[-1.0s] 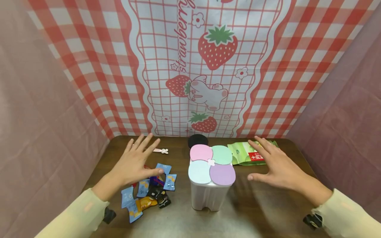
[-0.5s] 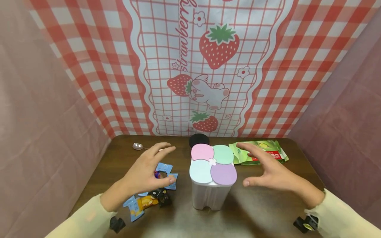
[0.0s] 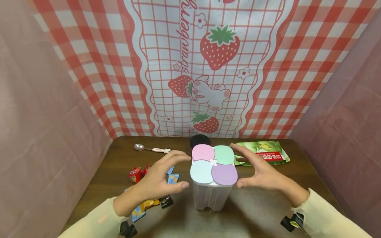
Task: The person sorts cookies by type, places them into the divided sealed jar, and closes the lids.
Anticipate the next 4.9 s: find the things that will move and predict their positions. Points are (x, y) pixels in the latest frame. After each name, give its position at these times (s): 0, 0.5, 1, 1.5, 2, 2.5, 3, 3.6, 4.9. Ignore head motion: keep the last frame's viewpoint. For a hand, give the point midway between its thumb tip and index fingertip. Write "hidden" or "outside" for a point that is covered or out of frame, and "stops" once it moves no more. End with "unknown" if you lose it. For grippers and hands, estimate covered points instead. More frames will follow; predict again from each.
light blue flip lid: (201, 172) (201, 171) (201, 172) (202, 172) (203, 168) (208, 165) (211, 161) stops
left hand: (190, 171) (196, 175) (197, 174) (198, 174) (196, 166) (200, 157) (205, 153) (205, 153) (185, 149)
right hand: (233, 164) (231, 163) (230, 163) (230, 163) (230, 164) (230, 163) (230, 163) (231, 159) (220, 170)

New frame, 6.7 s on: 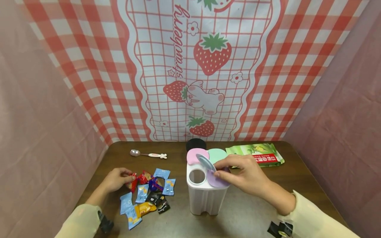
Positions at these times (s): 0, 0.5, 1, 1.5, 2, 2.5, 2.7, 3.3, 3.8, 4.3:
red cookie packet: (132, 182) (130, 179) (143, 167) (169, 160) (188, 164) (196, 170) (197, 172) (197, 174) (197, 176) hidden
left hand: (133, 176) (129, 173) (141, 160) (164, 154) (183, 159) (195, 170) (197, 172) (199, 176) (199, 175) (188, 169)

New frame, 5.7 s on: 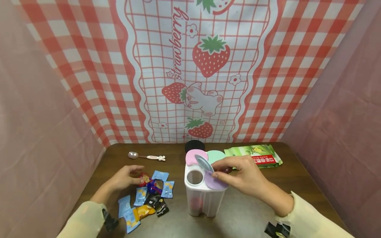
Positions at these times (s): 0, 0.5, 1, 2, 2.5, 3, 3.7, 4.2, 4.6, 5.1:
red cookie packet with biscuit picture: (144, 180) (144, 181) (144, 180) (146, 167) (164, 165) (178, 164) (189, 171) (194, 175) stops
left hand: (145, 175) (144, 177) (144, 178) (144, 166) (162, 163) (174, 162) (188, 166) (195, 172) stops

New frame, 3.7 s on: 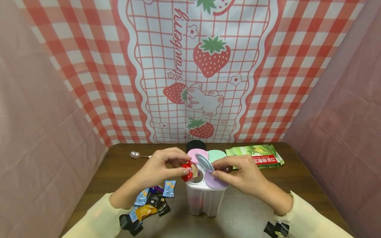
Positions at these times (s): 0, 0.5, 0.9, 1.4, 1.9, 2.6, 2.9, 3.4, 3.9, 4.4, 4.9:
red cookie packet with biscuit picture: (190, 171) (195, 174) (195, 174) (195, 174) (196, 174) (196, 176) hidden hidden hidden hidden hidden
left hand: (189, 166) (196, 172) (198, 174) (196, 174) (195, 176) (197, 176) (197, 175) (180, 169) (157, 172) (155, 180) (157, 185)

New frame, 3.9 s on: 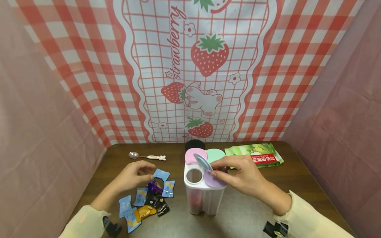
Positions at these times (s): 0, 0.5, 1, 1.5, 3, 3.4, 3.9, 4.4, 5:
purple cookie packet: (155, 186) (154, 186) (154, 188) (153, 187) (165, 171) (174, 166) (189, 169) (194, 173) (195, 174)
left hand: (155, 172) (154, 180) (156, 185) (154, 185) (165, 170) (174, 164) (189, 169) (194, 175) (196, 173)

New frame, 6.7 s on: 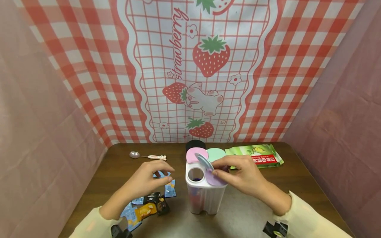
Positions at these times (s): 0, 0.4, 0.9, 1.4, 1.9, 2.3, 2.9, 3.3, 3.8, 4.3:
light blue flip lid: (204, 162) (204, 162) (204, 162) (202, 164) (198, 170) (197, 174) stops
left hand: (173, 174) (157, 175) (172, 167) (192, 159) (194, 167) (192, 178) (189, 160) (191, 160) (189, 162) (181, 187)
right hand: (213, 170) (212, 170) (212, 170) (211, 172) (210, 172) (213, 176) (221, 162) (221, 163) (221, 162) (229, 154)

